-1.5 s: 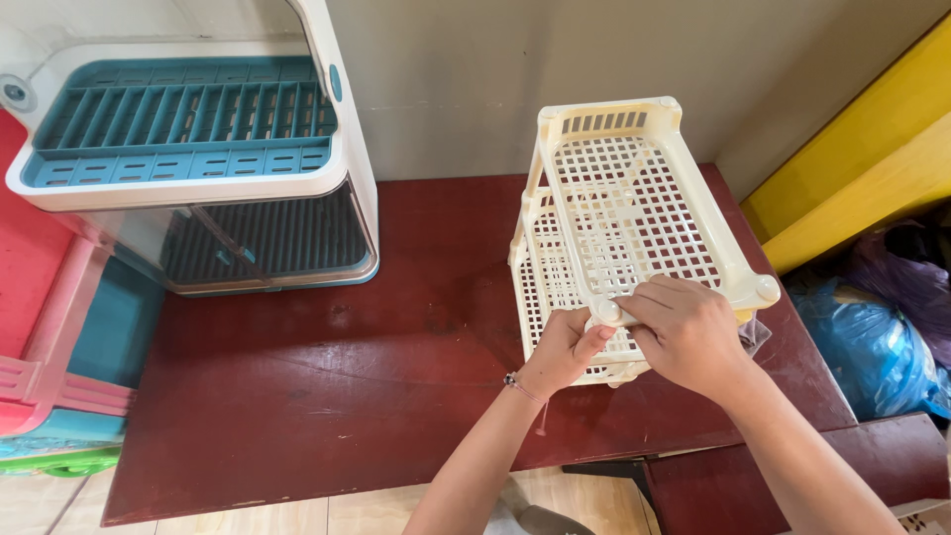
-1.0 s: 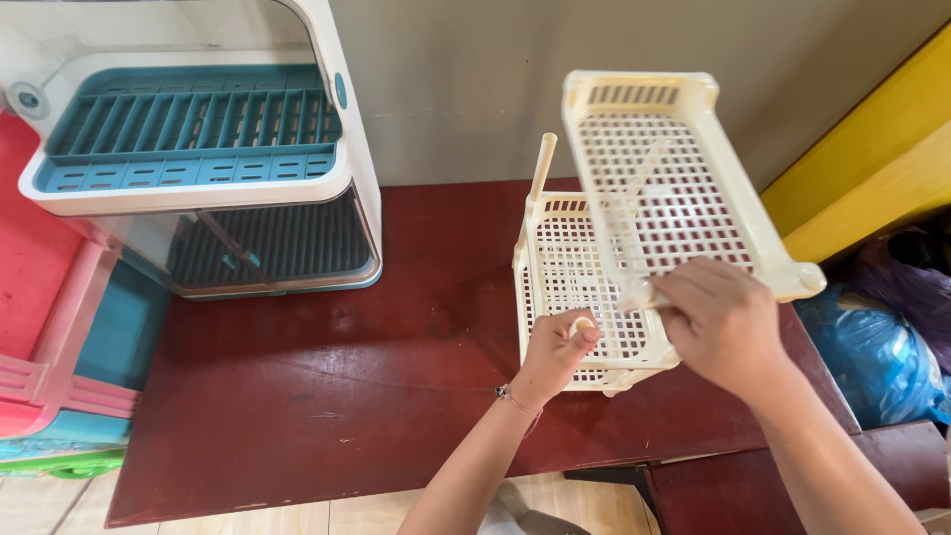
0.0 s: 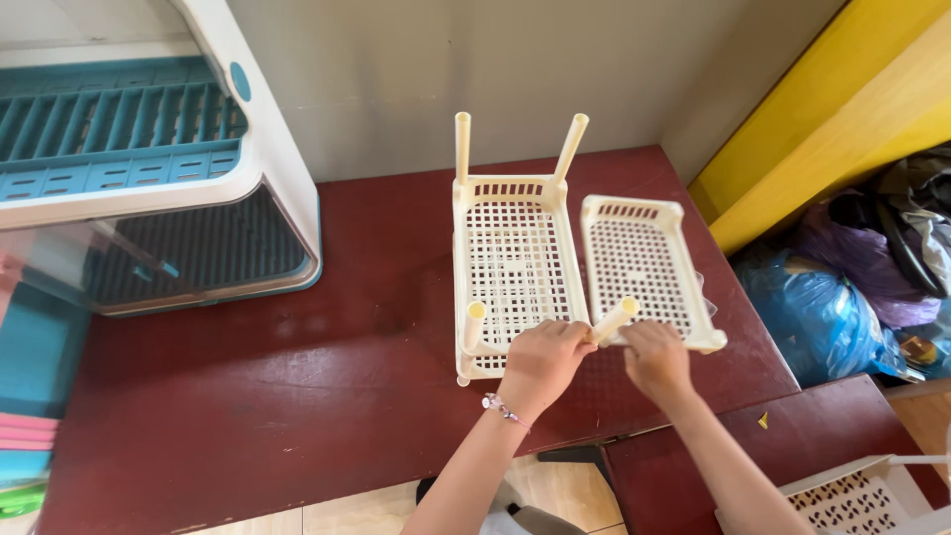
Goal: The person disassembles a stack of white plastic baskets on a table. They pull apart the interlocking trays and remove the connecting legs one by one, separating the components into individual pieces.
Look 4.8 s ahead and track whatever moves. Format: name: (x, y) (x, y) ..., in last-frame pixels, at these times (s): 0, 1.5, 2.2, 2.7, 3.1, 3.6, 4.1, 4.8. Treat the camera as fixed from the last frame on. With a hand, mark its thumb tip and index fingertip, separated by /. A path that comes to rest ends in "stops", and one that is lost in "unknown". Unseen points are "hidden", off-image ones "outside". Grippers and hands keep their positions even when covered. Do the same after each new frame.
white perforated plastic tray: (642, 272) (601, 300) stops
white perforated plastic tray: (516, 270) (500, 267) (500, 271) (498, 268) (503, 266) (498, 270) (497, 266) (490, 269)
white plastic tube leg: (614, 320) (606, 320) (608, 321) (630, 300) (590, 290) hidden hidden (599, 320)
left hand: (595, 347)/(584, 337) (643, 344)/(615, 333) (639, 311)/(617, 333) (655, 290)/(626, 307) (595, 284)/(582, 265) (607, 326)/(607, 294) (552, 315)/(553, 297) (503, 311)/(475, 341)
right hand: (631, 344)/(624, 332) (560, 349)/(562, 328) (552, 376)/(561, 338) (540, 373)/(561, 339) (607, 339)/(604, 310) (633, 346)/(641, 342) (604, 320)/(605, 308) (477, 360)/(486, 342)

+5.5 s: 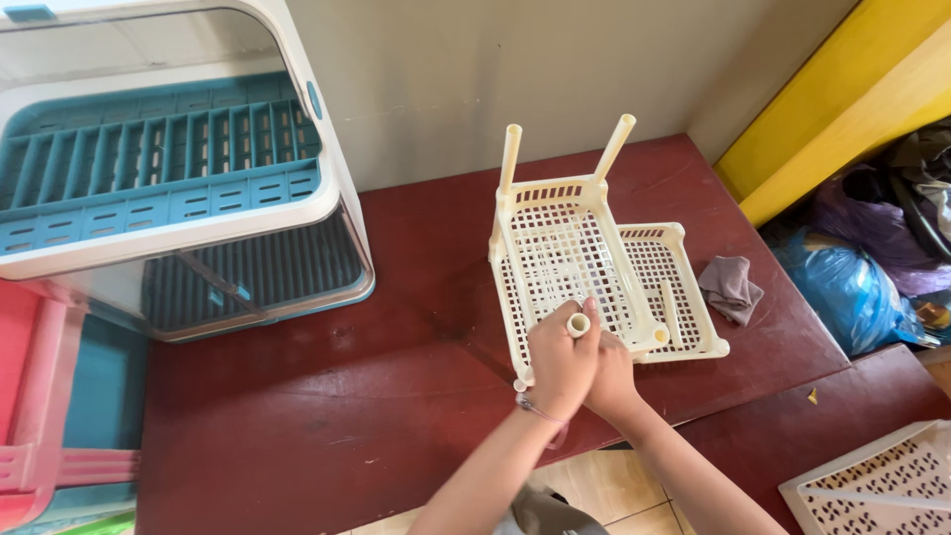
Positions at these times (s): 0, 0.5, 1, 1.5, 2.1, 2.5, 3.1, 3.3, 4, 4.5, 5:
white perforated plastic tray: (569, 267) (567, 266) (559, 269) (562, 261) (576, 274) (572, 265) (562, 271) (537, 262) (523, 268) (511, 282) (531, 271)
white plastic tray with four legs: (550, 297) (550, 297) (550, 297) (550, 297) (560, 307) (551, 301) (542, 307) (530, 304) stops
white plastic tube leg: (576, 327) (587, 328) (559, 269) (608, 309) (706, 296) (700, 318) stops
white plastic tube leg: (614, 147) (614, 147) (614, 147) (614, 147) (614, 147) (614, 147) (685, 210) (666, 245) (695, 256) (758, 232) (679, 236)
left hand: (597, 303)/(577, 340) (616, 329)/(599, 348) (598, 257)/(588, 279) (609, 280)/(605, 270) (677, 333)/(640, 285) (642, 336)/(648, 284) (600, 344)/(591, 303) (635, 294)/(613, 252) (697, 269)/(667, 297) (717, 231)/(700, 268) (654, 235)/(655, 242)
right hand: (561, 355)/(573, 336) (553, 370)/(570, 340) (553, 369)/(559, 342) (637, 327)/(624, 303) (687, 319)/(700, 304) (687, 277)/(688, 275) (647, 259)/(648, 234) (632, 293)/(637, 267) (591, 313)/(618, 262) (591, 324)/(598, 310) (649, 293)/(652, 258)

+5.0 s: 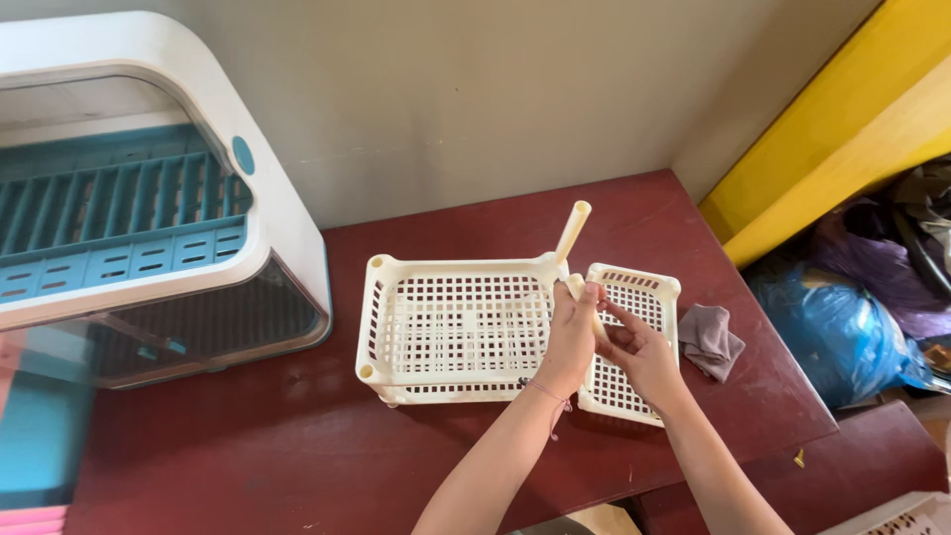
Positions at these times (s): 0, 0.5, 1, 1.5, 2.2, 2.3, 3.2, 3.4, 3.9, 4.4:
white perforated plastic tray: (467, 322) (452, 319) (470, 325) (465, 337) (460, 344) (465, 340) (460, 345) (456, 343) (459, 334) (451, 328)
white plastic tray with four legs: (467, 354) (467, 354) (467, 354) (467, 354) (467, 354) (467, 354) (467, 354) (467, 354) (467, 354) (451, 365)
white plastic tube leg: (587, 308) (625, 356) (607, 376) stops
white plastic tube leg: (572, 230) (572, 230) (549, 216) (543, 212) (551, 217) (556, 213) (561, 214) (582, 188) (599, 253) (641, 321)
left hand: (592, 288)/(597, 293) (574, 295)/(540, 257) (592, 231)/(579, 228) (597, 224)/(575, 252) (584, 238)/(574, 254) (582, 228)/(575, 245) (583, 221)/(578, 240) (609, 206)/(593, 224) (593, 277)/(593, 261) (600, 322)/(600, 295)
right hand: (598, 344)/(605, 304) (627, 368)/(645, 348) (556, 303)/(557, 284) (556, 318)/(559, 280) (550, 319)/(556, 274) (555, 318)/(556, 287) (549, 317)/(547, 304) (544, 318)/(545, 276) (614, 273)/(609, 253) (646, 310)/(642, 310)

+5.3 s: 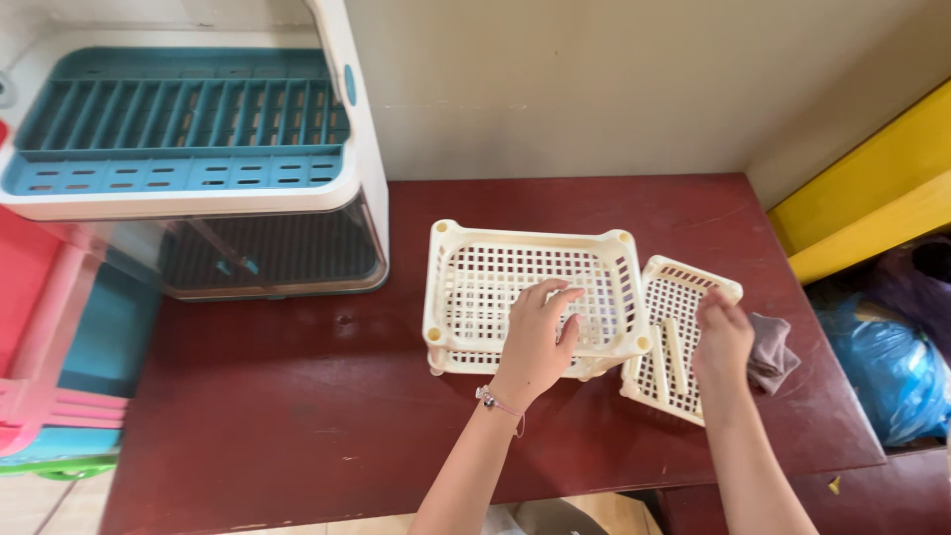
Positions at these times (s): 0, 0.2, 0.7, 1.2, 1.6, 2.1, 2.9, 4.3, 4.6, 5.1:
white perforated plastic tray: (535, 291) (537, 291) (538, 283) (541, 287) (541, 289) (532, 286) (526, 272) (524, 264) stops
white plastic tray with four legs: (517, 327) (510, 326) (496, 319) (498, 323) (498, 323) (491, 322) (487, 314) (494, 295) (498, 296) (488, 298)
left hand: (574, 321)/(579, 296) (527, 314)/(528, 286) (423, 317)/(431, 311) (448, 339)/(472, 337) (462, 338)/(481, 352) (424, 308)/(457, 331) (441, 275)/(432, 261) (479, 357)/(503, 350) (486, 356)/(508, 361) (455, 296)/(488, 298)
right hand: (706, 302)/(707, 288) (676, 284)/(676, 268) (460, 359)/(461, 329) (476, 355)/(476, 341) (476, 356)/(476, 342) (485, 365)/(485, 350) (476, 372)/(473, 339) (495, 361)/(499, 351) (496, 359)/(506, 351) (502, 362)/(505, 350)

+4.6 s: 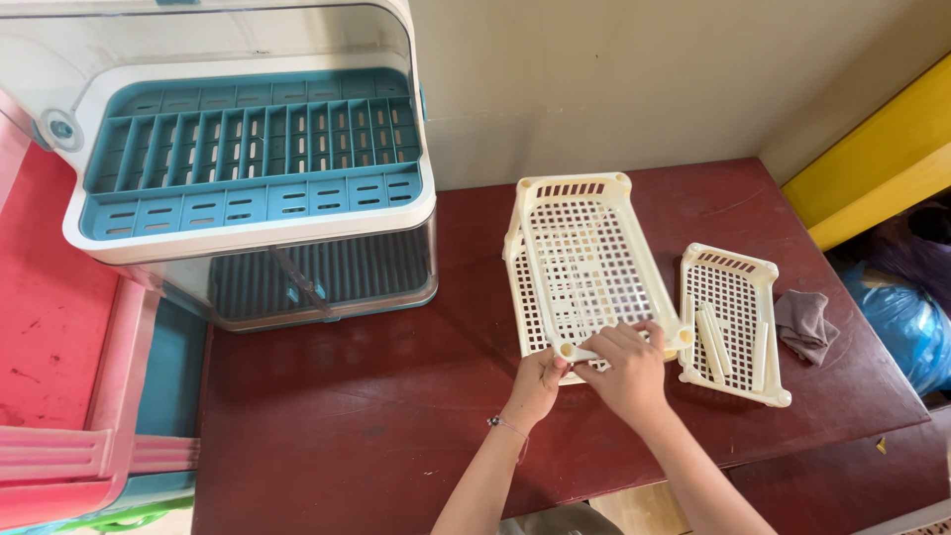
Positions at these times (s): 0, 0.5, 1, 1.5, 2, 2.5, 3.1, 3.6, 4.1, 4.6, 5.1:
white perforated plastic tray: (594, 267) (591, 266) (600, 273) (576, 278) (585, 276) (592, 274) (591, 279) (595, 278) (592, 275) (588, 286) (603, 296)
white plastic tray with four legs: (568, 300) (566, 303) (563, 311) (554, 316) (559, 312) (562, 310) (563, 313) (566, 316) (567, 312) (568, 320) (577, 328)
left hand: (561, 360)/(573, 363) (528, 304)/(549, 303) (564, 295)/(553, 281) (600, 337)/(561, 312) (575, 350)/(568, 338) (506, 347)/(483, 341) (506, 348)/(524, 347) (517, 340)/(516, 361) (514, 311)/(497, 289) (481, 294)/(493, 303) (488, 276)/(502, 270)
right hand: (579, 362)/(589, 354) (588, 365)/(591, 353) (630, 372)/(629, 356) (633, 358)/(615, 325) (654, 329)/(640, 321) (553, 345)/(550, 329) (542, 360)/(550, 346) (549, 353)/(560, 343) (570, 334)/(575, 312) (685, 289)/(684, 267) (698, 274)/(703, 248)

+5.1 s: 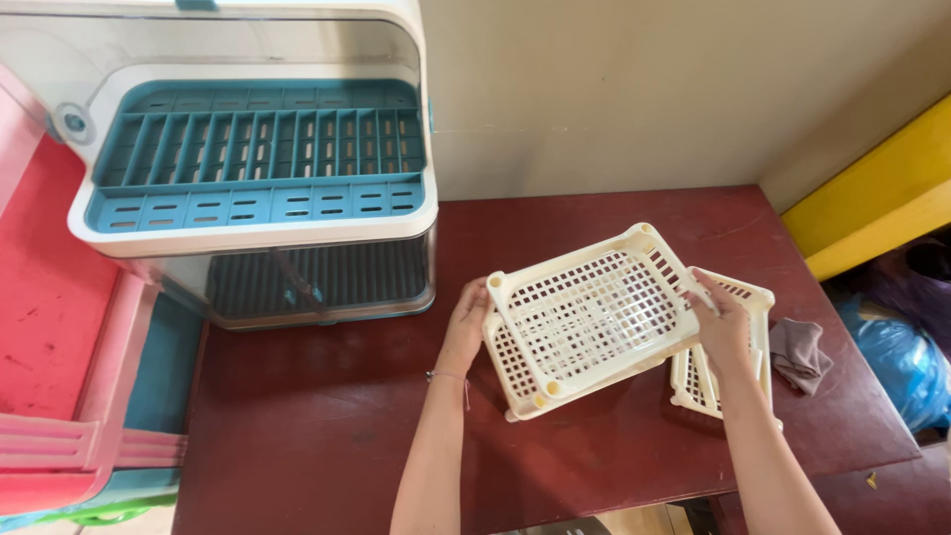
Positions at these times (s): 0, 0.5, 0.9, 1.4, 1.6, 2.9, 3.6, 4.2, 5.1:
white perforated plastic tray: (594, 312) (600, 330) (595, 329) (590, 327) (590, 328) (665, 281) (769, 309) (713, 340) (718, 345)
white plastic tray with four legs: (568, 343) (573, 362) (574, 363) (572, 364) (572, 365) (522, 366) stops
left hand: (482, 287)/(496, 282) (498, 331)/(496, 325) (494, 337)/(505, 336) (498, 341)/(499, 335) (501, 338)/(500, 335) (600, 335)/(568, 289) (714, 352)/(695, 316) (672, 378)/(661, 345) (685, 380)/(665, 342)
right hand: (688, 295)/(693, 270) (510, 387)/(513, 343) (521, 380)/(511, 338) (527, 385)/(511, 342) (528, 379)/(512, 338) (625, 373)/(609, 344) (793, 387)/(791, 349) (744, 391)/(756, 359) (743, 392)/(761, 360)

